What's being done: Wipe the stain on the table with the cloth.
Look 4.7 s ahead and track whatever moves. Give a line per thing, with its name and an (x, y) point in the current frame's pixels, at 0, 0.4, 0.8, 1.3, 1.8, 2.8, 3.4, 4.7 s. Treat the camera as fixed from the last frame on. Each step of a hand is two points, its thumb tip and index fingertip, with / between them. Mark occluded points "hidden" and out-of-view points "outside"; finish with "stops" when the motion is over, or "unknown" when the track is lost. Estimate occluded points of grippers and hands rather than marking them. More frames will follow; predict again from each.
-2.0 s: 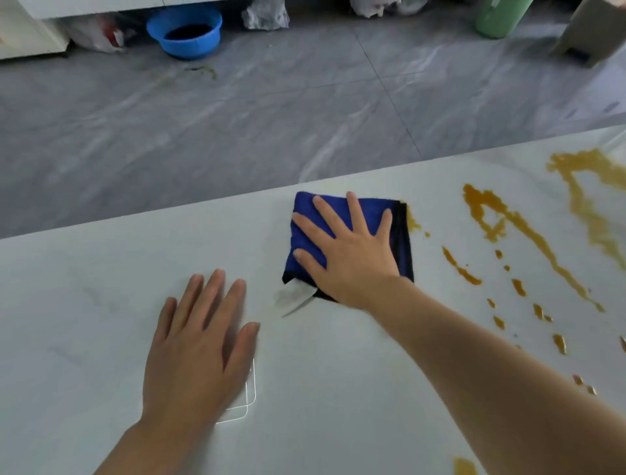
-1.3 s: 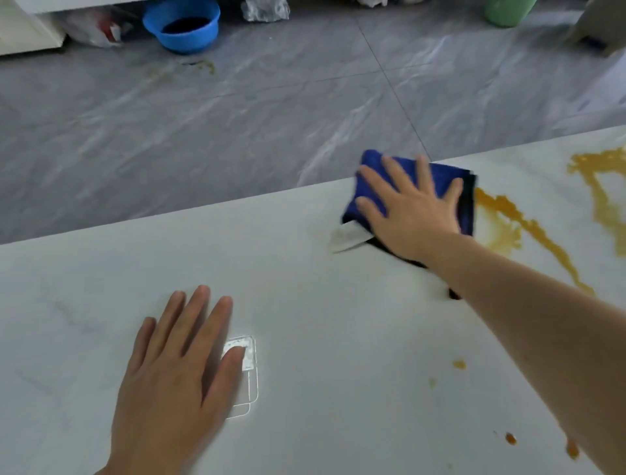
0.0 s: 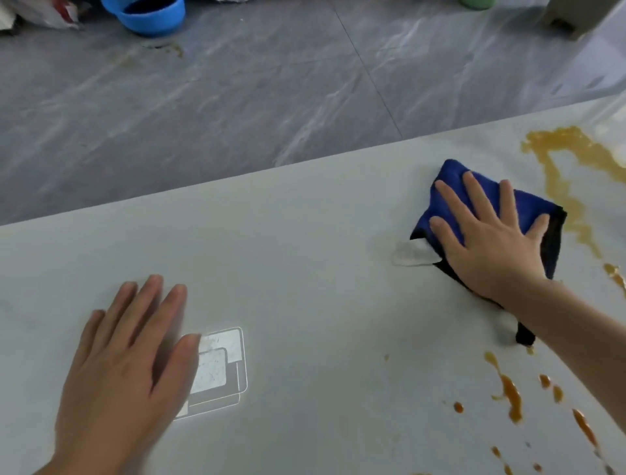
blue cloth with black edge: (489, 235) (370, 331) (420, 401) (424, 386) (389, 388) outside outside outside
right hand: (437, 216)/(440, 178) (306, 341)/(304, 291) (342, 426)/(343, 354) (358, 387)/(359, 327) (324, 401)/(319, 337) outside outside outside

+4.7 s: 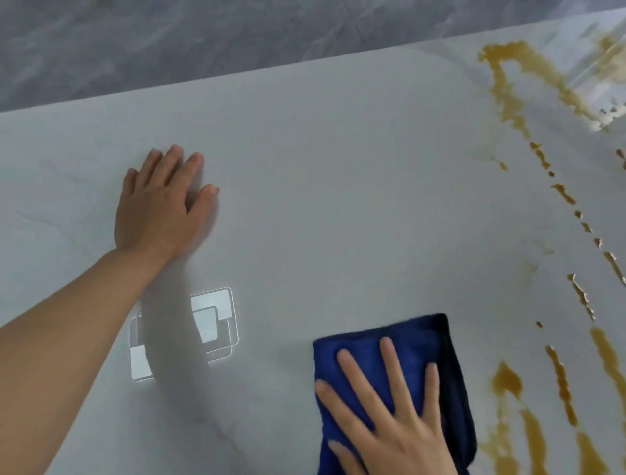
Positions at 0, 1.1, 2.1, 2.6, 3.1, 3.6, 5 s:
blue cloth with black edge: (393, 397) (393, 415) (433, 438) (511, 400) (552, 446) outside outside
left hand: (207, 186)/(194, 155) outside/(269, 418) outside/(264, 416) outside/(262, 416) outside/(256, 415) outside/(254, 415) outside/(256, 415)
right hand: (331, 420)/(320, 372) (345, 461)/(331, 416) outside/(353, 411) (441, 410)/(422, 356) (479, 456)/(452, 392) outside/(431, 417) outside

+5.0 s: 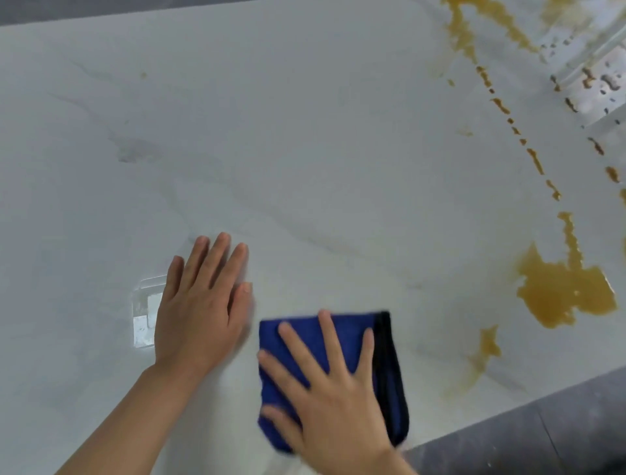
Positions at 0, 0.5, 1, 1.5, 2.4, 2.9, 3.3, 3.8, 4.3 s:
blue cloth with black edge: (331, 382) (390, 394) (491, 375) (543, 297) (524, 286) (529, 294) (551, 318) (587, 246) (574, 262)
left hand: (242, 282)/(237, 246) (242, 282)/(238, 245) (244, 280)/(239, 244) (245, 281)/(236, 244) (244, 279)/(239, 244) (318, 269)/(304, 235) (450, 232)/(418, 210) (458, 232)/(417, 213) (456, 231)/(416, 214)
right hand: (266, 404)/(267, 346) (321, 408)/(326, 353) (425, 378)/(416, 337) (485, 293)/(484, 252) (472, 280)/(458, 254) (477, 295)/(460, 269) (503, 323)/(478, 296) (541, 242)/(523, 218) (523, 262)/(504, 234)

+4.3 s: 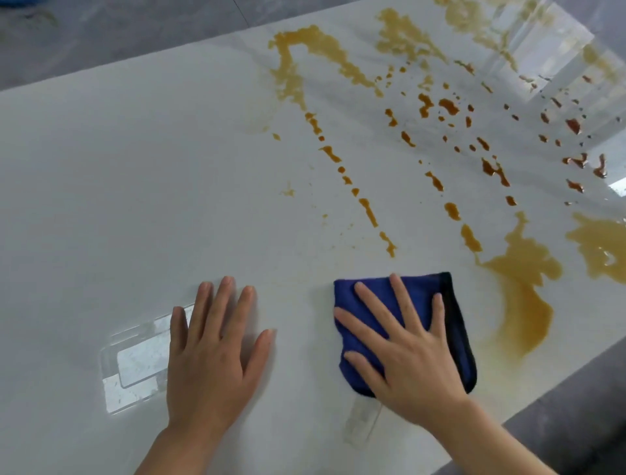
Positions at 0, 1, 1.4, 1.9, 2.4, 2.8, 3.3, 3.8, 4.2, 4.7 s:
blue cloth with black edge: (403, 335) (496, 337) (556, 294) (477, 265) (413, 324) (420, 246) (338, 199) (340, 215) (426, 199) (452, 138)
right hand: (348, 346)/(340, 306) (437, 349)/(422, 319) (502, 294)/(487, 262) (426, 277)/(412, 248) (363, 358)/(347, 314) (371, 259)/(361, 228) (295, 211)/(283, 183) (292, 232)/(282, 206) (380, 214)/(372, 183) (410, 139)/(406, 117)

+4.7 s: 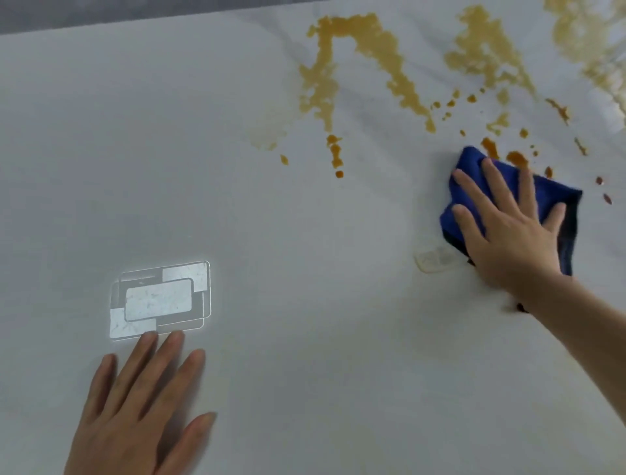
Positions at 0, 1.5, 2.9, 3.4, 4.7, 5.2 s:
blue cloth with black edge: (511, 217) (394, 218) (335, 177) (381, 110) (369, 71) (446, 53)
left hand: (212, 399)/(199, 347) (214, 369)/(198, 327) (226, 171)/(202, 141) (223, 167)/(207, 148) (231, 164)/(211, 149) (233, 168)/(211, 152)
right hand: (453, 204)/(458, 169) (333, 221)/(331, 184) (274, 186)/(270, 156) (327, 102)/(334, 75) (318, 69)/(321, 43) (402, 49)/(404, 24)

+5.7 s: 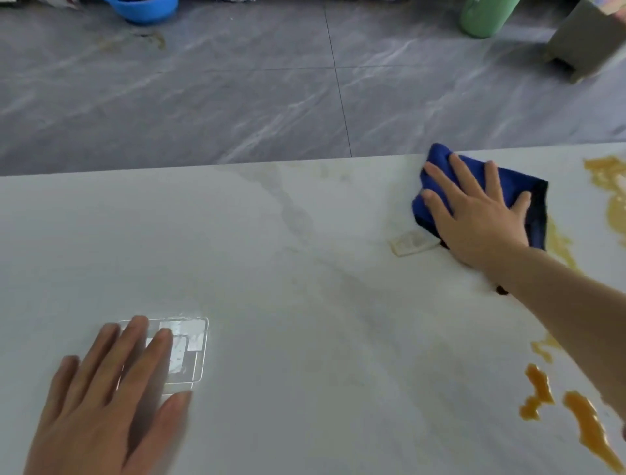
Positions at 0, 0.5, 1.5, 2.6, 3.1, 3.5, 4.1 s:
blue cloth with black edge: (481, 206) (448, 301) outside outside outside (553, 405) (607, 198)
left hand: (186, 391)/(175, 335) (184, 390)/(173, 335) (174, 393)/(164, 330) (177, 401)/(166, 330) (405, 336)/(375, 272) (447, 281)/(416, 237) (461, 275)/(410, 251)
right hand: (428, 192)/(428, 161) (387, 303)/(377, 254) outside outside outside/(454, 443) (478, 404)/(459, 352) (551, 182)/(542, 153)

